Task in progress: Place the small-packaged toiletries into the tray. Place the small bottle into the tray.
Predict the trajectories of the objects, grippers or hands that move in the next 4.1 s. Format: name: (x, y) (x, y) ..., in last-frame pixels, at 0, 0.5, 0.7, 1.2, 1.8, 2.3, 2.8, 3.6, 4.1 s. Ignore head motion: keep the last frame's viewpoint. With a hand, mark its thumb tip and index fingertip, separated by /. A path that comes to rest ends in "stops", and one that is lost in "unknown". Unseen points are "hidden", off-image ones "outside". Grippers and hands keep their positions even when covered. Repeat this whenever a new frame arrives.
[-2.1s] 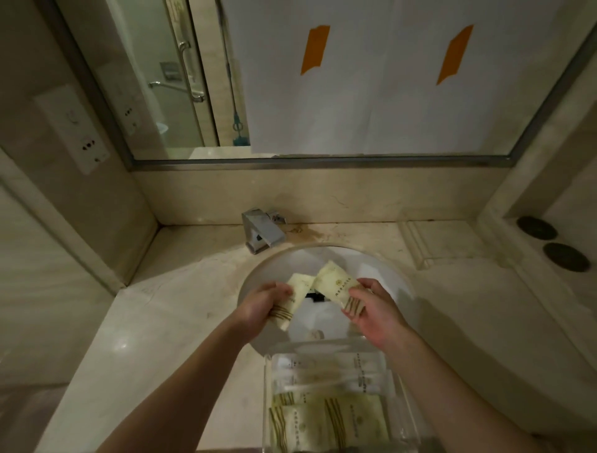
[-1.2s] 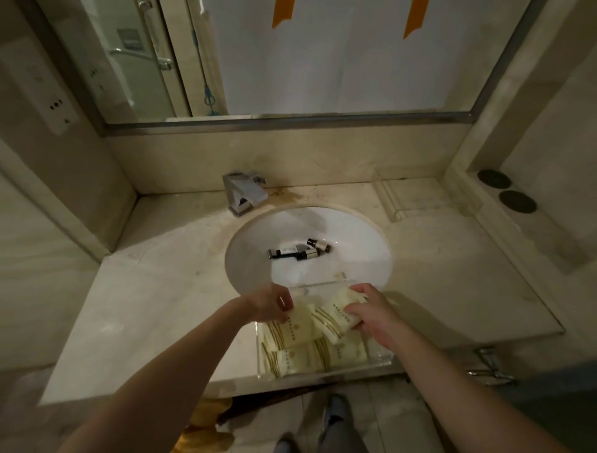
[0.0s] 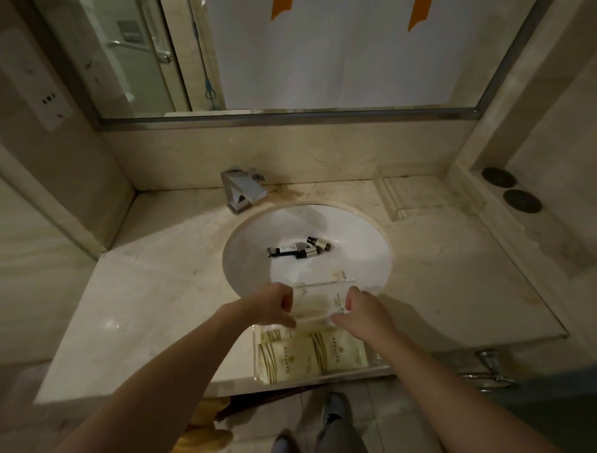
small dark bottle with cream label: (305, 253) (305, 253) (305, 253) (305, 253) (306, 250) (308, 232) (301, 241) (281, 305) (283, 306)
small dark bottle with cream label: (319, 244) (319, 244) (319, 244) (319, 244) (317, 248) (327, 228) (341, 244) (325, 302) (316, 303)
left hand: (294, 322)/(287, 310) (286, 262)/(283, 262) (296, 255)/(292, 254) (305, 251)/(303, 242) (307, 255)/(301, 246) (310, 233)/(309, 226) (300, 252)/(305, 234) (277, 313)/(278, 299) (276, 313)/(278, 300)
right hand: (331, 315)/(347, 306) (333, 269)/(336, 267) (336, 257)/(335, 253) (325, 252)/(319, 245) (322, 255)/(321, 242) (321, 230)/(326, 222) (341, 232)/(341, 235) (325, 306)/(329, 299) (315, 307)/(315, 298)

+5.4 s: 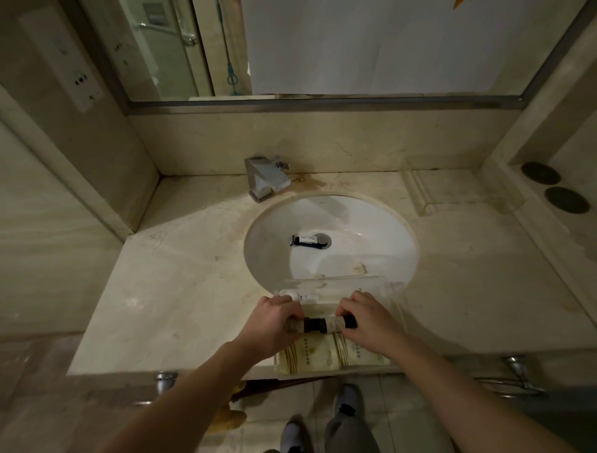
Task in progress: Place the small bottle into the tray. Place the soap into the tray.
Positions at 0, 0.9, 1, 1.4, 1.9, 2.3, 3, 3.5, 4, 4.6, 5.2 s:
small round wrapped soap: (319, 277) (319, 277) (319, 277) (319, 277) (319, 277) (320, 278) (332, 251) (340, 249) (332, 273) (332, 290) (326, 296)
small round wrapped soap: (359, 269) (359, 269) (359, 269) (359, 269) (359, 269) (357, 269) (354, 255) (373, 252) (377, 290) (368, 290) (353, 294)
left hand: (298, 328)/(302, 314) (307, 324)/(304, 315) (307, 327)/(303, 315) (313, 281)/(303, 275) (308, 256)/(304, 252) (319, 276)/(308, 270) (337, 257)/(335, 250) (342, 259)/(339, 245) (335, 288)/(342, 265) (335, 300)/(339, 275) (333, 300)/(333, 277)
right hand: (340, 327)/(337, 315) (340, 327)/(341, 317) (339, 327)/(341, 316) (338, 295)/(342, 289) (368, 258)/(368, 256) (357, 265)/(359, 257) (353, 254)/(351, 250) (372, 253)/(373, 245) (376, 291)/(372, 279) (367, 289)/(366, 280) (350, 288)/(353, 280)

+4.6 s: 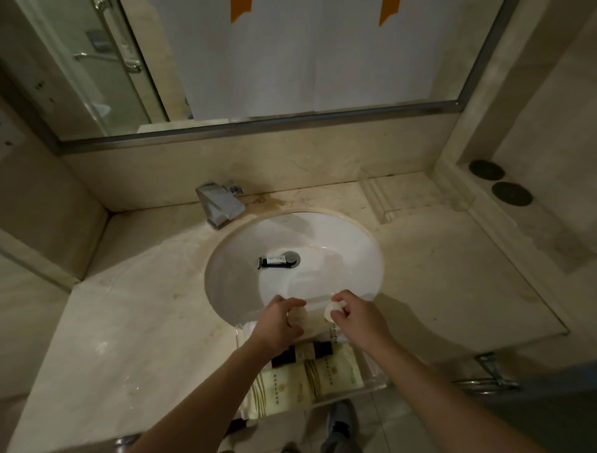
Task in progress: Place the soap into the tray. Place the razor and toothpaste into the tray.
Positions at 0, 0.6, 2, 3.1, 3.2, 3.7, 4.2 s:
small round wrapped soap: (334, 311) (321, 317) stops
left hand: (301, 327)/(303, 299) (299, 327)/(298, 302) (301, 324)/(297, 302) (281, 288)/(272, 284) (270, 281)/(264, 277) (267, 272)/(266, 277) (272, 269)/(274, 270)
right hand: (332, 310)/(331, 300) (315, 311)/(318, 302) (325, 317)/(321, 305) (316, 291)/(315, 285) (313, 285)/(311, 280) (292, 262)/(290, 258) (277, 263)/(272, 262)

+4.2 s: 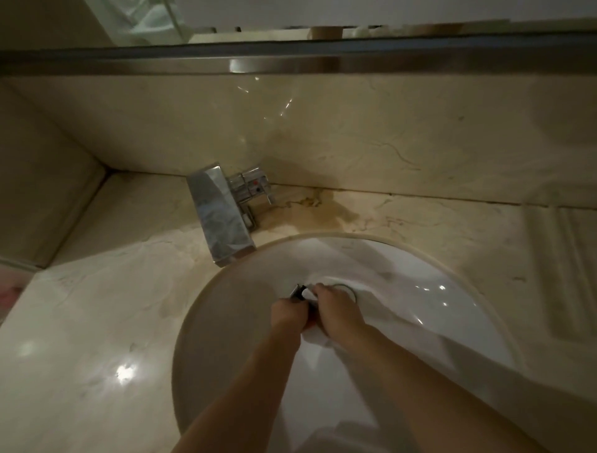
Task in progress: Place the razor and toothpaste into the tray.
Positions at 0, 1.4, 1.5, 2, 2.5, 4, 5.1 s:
black disposable razor: (298, 296) outside outside outside outside outside outside
small white toothpaste tube: (310, 293) outside outside outside outside outside outside
left hand: (308, 306)/(310, 308) outside outside outside outside outside outside
right hand: (316, 301)/(311, 294) outside outside outside outside outside outside

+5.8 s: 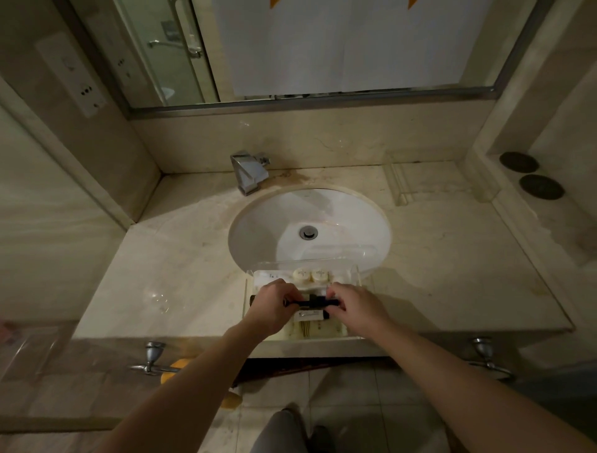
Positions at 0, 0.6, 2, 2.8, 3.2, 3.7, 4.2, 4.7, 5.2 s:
black disposable razor: (311, 303) (313, 313) (304, 305) (297, 266) (313, 277) (330, 306) (327, 316) (323, 316) (315, 317)
left hand: (297, 302)/(300, 297) (297, 317)/(299, 310) (270, 293)/(256, 285) (291, 261)/(291, 280) (301, 287)/(309, 289) (313, 301)/(313, 301) (304, 311)/(308, 302) (292, 309)/(298, 300) (299, 310)/(291, 313)
right hand: (326, 306)/(327, 298) (327, 311)/(330, 310) (329, 308)/(335, 309) (314, 283)/(322, 287) (319, 289)/(323, 280) (340, 311)/(341, 309) (345, 319)/(346, 316) (341, 319)/(343, 315) (319, 308)/(325, 307)

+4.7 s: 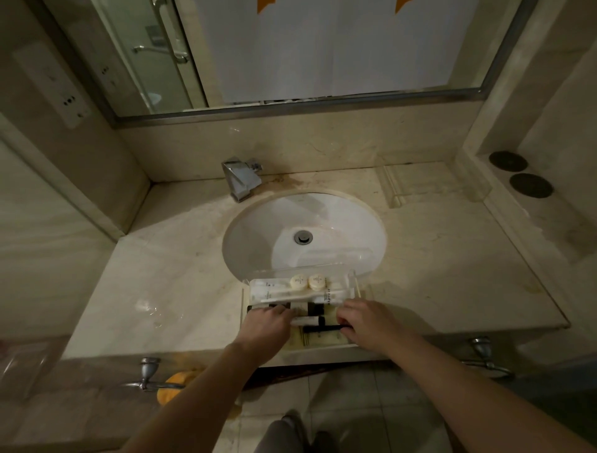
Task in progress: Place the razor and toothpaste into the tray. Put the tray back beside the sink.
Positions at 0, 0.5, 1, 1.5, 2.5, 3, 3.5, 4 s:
small cream toiletry sachet: (276, 337) (276, 337) (276, 337) (276, 337) (276, 337) (270, 322) (296, 296) (392, 265)
small cream toiletry sachet: (325, 338) (325, 338) (325, 338) (325, 338) (325, 338) (320, 319) (347, 300) (446, 266)
small dark bottle with cream label: (264, 308) (264, 308) (264, 308) (264, 308) (264, 308) (263, 297) (293, 270) (392, 240)
small dark bottle with cream label: (303, 308) (303, 308) (303, 308) (303, 308) (303, 308) (290, 290) (324, 260) (464, 221)
small round wrapped soap: (298, 282) (298, 282) (298, 282) (298, 282) (298, 282) (300, 275) (332, 256) (416, 229)
small round wrapped soap: (317, 282) (317, 282) (317, 282) (317, 282) (317, 282) (317, 276) (350, 258) (436, 231)
black disposable razor: (324, 328) (316, 330) (316, 330) (316, 330) (316, 330) (315, 312) (345, 286) (482, 245)
small white toothpaste tube: (307, 320) (305, 322) (292, 323) (276, 331) (285, 334) (284, 320) (312, 299) (399, 269)
clear plastic toiletry tray: (304, 309) (304, 309) (304, 309) (304, 309) (304, 310) (304, 300) (332, 282) (419, 253)
left hand: (291, 318)/(296, 309) (298, 319)/(289, 322) (284, 326)/(276, 322) (265, 315)/(255, 331) (239, 319)/(246, 325) (237, 305)/(248, 313) (271, 277)/(277, 285) (352, 250)/(362, 258)
right hand: (341, 326)/(342, 322) (318, 316)/(324, 315) (306, 318)/(313, 316) (288, 327)/(298, 326) (357, 294)/(361, 292) (363, 296)/(359, 301) (395, 287)/(388, 289) (475, 258)/(472, 261)

